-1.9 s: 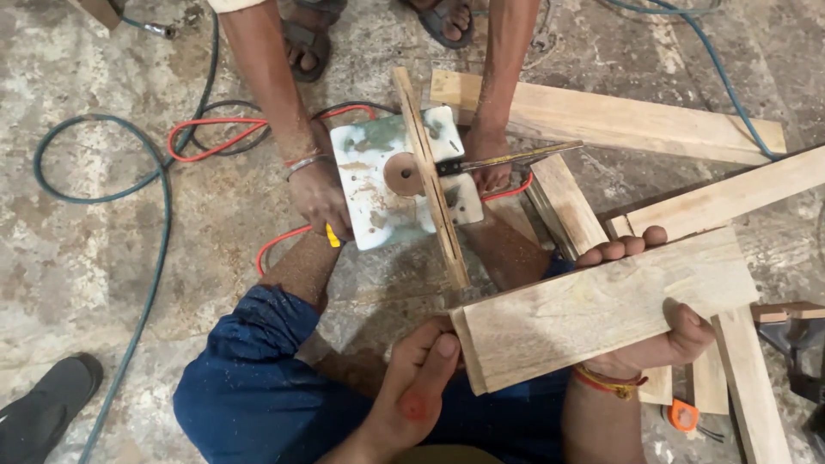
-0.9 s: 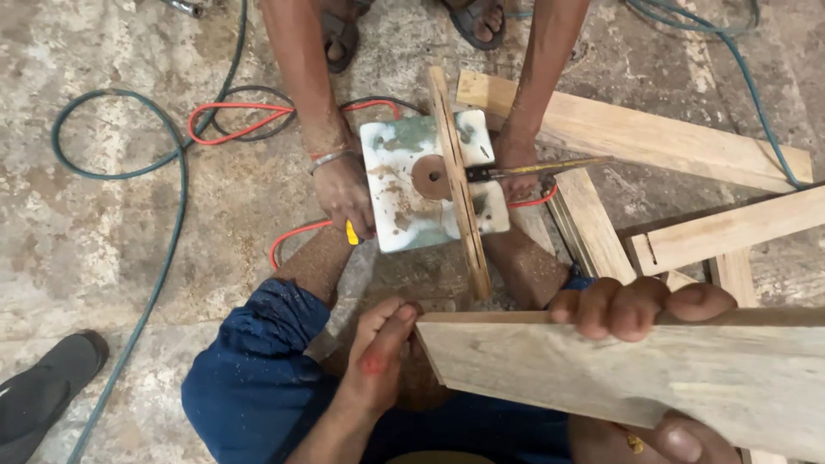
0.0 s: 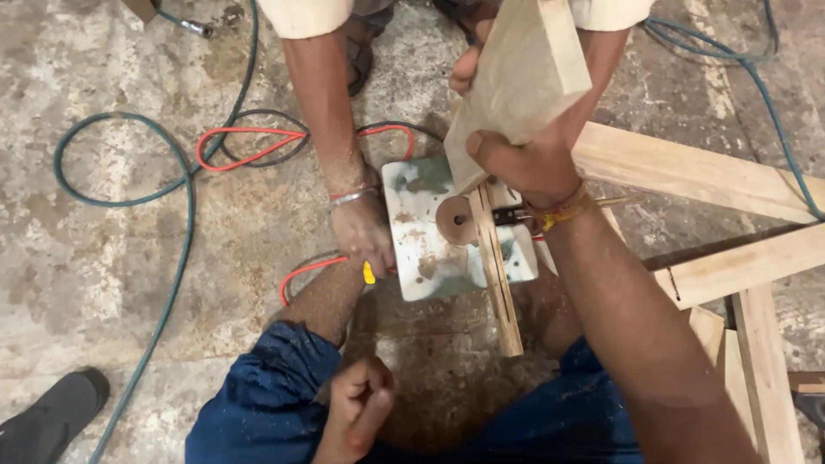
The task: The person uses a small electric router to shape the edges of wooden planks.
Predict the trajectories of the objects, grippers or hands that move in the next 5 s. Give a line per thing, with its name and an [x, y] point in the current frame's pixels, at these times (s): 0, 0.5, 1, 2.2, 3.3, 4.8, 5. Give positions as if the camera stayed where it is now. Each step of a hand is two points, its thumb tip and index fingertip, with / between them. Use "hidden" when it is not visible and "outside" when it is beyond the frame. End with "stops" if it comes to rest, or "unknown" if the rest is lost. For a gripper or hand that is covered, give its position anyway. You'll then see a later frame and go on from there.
short pale wooden plank: [516, 84] [505, 68] [452, 70] [492, 97] [518, 116] [573, 392] [693, 314]
left hand: [391, 390]/[382, 399] [443, 111]/[430, 81] [441, 91]/[474, 66] [462, 107]/[493, 72] [477, 139]/[507, 109] unknown
right hand: [481, 126]/outside [468, 117]/[481, 27] [453, 130]/[500, 13] [460, 142]/[478, 72] [472, 182]/[484, 105] [607, 412]/[567, 335] [764, 355]/[722, 236]

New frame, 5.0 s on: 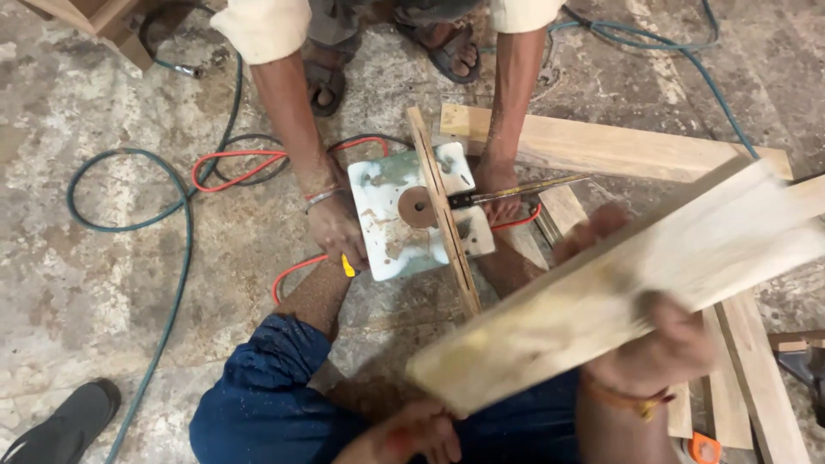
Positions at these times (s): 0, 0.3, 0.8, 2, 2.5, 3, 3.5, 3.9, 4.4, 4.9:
short pale wooden plank: [619, 290] [562, 156] [437, 55] [465, 65] [474, 70] [463, 87] [480, 113] [527, 234] [639, 344] [596, 345]
left hand: [443, 429]/[461, 427] [427, 428]/[424, 400] [428, 133]/[396, 96] [419, 100]/[449, 97] [415, 104]/[454, 104] [403, 117]/[444, 100] [411, 147]/[458, 122] [489, 249]/[473, 198] [454, 377]/[466, 382] [490, 383]/[487, 399]
right hand: [674, 318]/[638, 219] [612, 195]/[635, 83] [448, 121]/[467, 22] [420, 129]/[432, 45] [421, 129]/[429, 65] [414, 134]/[424, 82] [428, 177]/[432, 129] [453, 296]/[460, 210] [711, 353]/[675, 284] [652, 341]/[632, 290]

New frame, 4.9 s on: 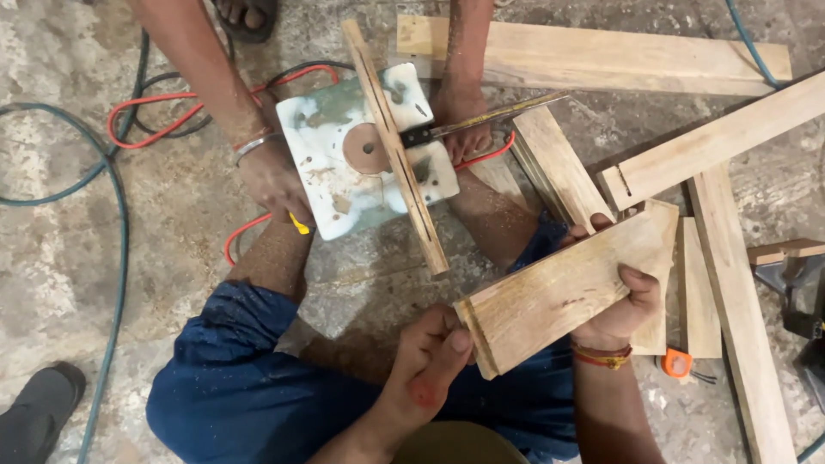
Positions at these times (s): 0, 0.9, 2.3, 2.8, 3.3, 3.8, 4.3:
short pale wooden plank: [567, 293] [510, 321] [668, 260] [643, 275] stops
short pale wooden plank: [562, 168] [562, 168] [562, 168] [555, 180] [666, 146] outside outside
left hand: [462, 333]/[461, 348] [394, 363]/[395, 351] [447, 403]/[448, 379] [453, 396]/[448, 372] [444, 384]/[446, 384] [469, 132]/outside outside
right hand: [630, 273]/[610, 221] [609, 300]/[615, 281] [611, 278]/[671, 270] [535, 219]/[561, 173] [619, 182]/[648, 143] [477, 101]/outside [316, 22]/outside

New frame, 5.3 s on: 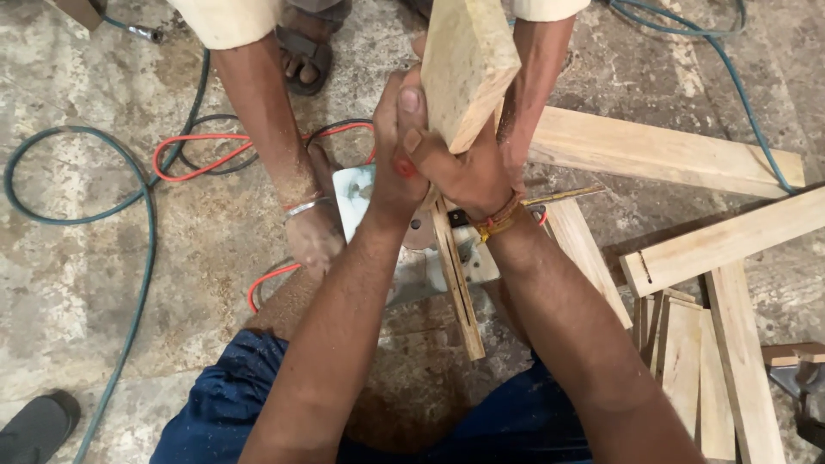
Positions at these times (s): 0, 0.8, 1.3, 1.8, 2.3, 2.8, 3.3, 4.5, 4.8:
short pale wooden plank: [464, 80] [473, 89] [472, 94] [477, 98] [481, 101] [484, 104] [485, 107] [485, 118] [484, 121]
left hand: [412, 92]/[451, 73] [423, 98]/[460, 89] [418, 99]/[456, 88] [418, 101]/[465, 97] [421, 106]/[468, 104] [423, 110]/[473, 105] [424, 114]/[470, 104] [423, 121]/[472, 110] [423, 125]/[471, 116]
right hand: [415, 137]/[433, 64] [427, 146]/[440, 78] [422, 155]/[436, 85] [427, 155]/[437, 88] [435, 157]/[446, 88] [433, 161]/[453, 91] [434, 165]/[454, 95] [436, 173]/[458, 105] [436, 178]/[455, 111]

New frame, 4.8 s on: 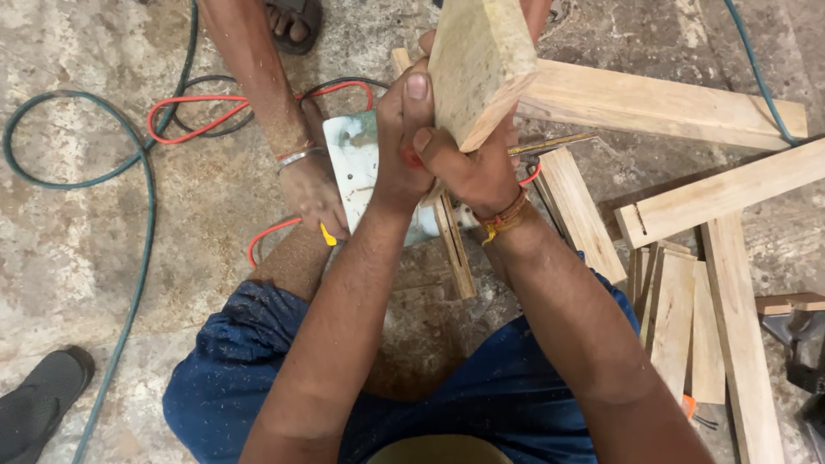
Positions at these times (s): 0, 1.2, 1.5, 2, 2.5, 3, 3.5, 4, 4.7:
short pale wooden plank: [478, 77] [483, 85] [488, 85] [506, 110] [677, 155] outside outside outside outside
left hand: [411, 77]/[464, 70] [414, 86]/[467, 85] [416, 89]/[468, 86] [454, 139]/[469, 108] [557, 287]/[526, 211] [400, 4]/[423, 18] outside/[444, 2] [396, 59]/outside [329, 45]/outside
right hand: [429, 139]/[447, 65] [430, 147]/[441, 77] [431, 150]/[447, 81] [439, 188]/[463, 109] [777, 232]/[658, 109] outside outside [406, 3]/outside [436, 24]/outside

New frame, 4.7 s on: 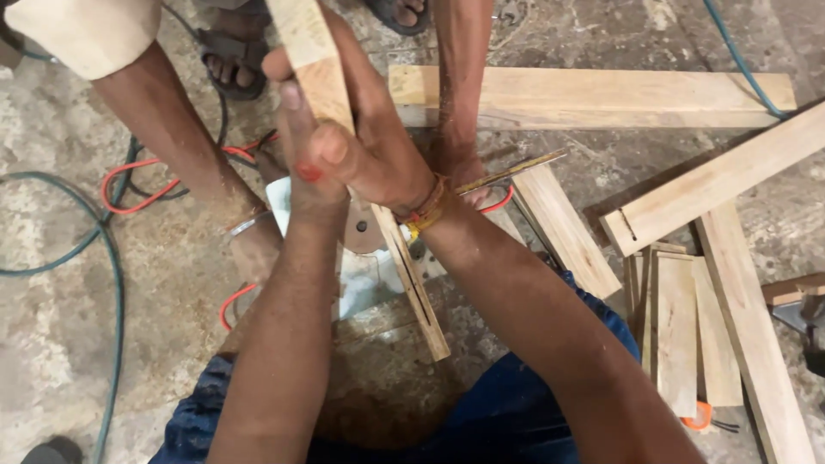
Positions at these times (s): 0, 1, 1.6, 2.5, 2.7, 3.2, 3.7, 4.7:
short pale wooden plank: [320, 77] [346, 104] [349, 105] [367, 105] [368, 105] [366, 111] [375, 110] [384, 115]
left hand: [242, 157]/[292, 18] [292, 113]/[360, 104] [295, 115]/[371, 98] [304, 131]/[366, 94] [302, 132]/[367, 94] [307, 138]/[372, 114] [304, 140]/[366, 99] [310, 145]/[365, 96]
right hand: [333, 152]/[307, 19] [343, 169]/[305, 90] [348, 176]/[309, 92] [369, 187]/[366, 76] [372, 187]/[370, 82] [362, 199]/[326, 97] [379, 187]/[394, 93] [387, 183]/[401, 105]

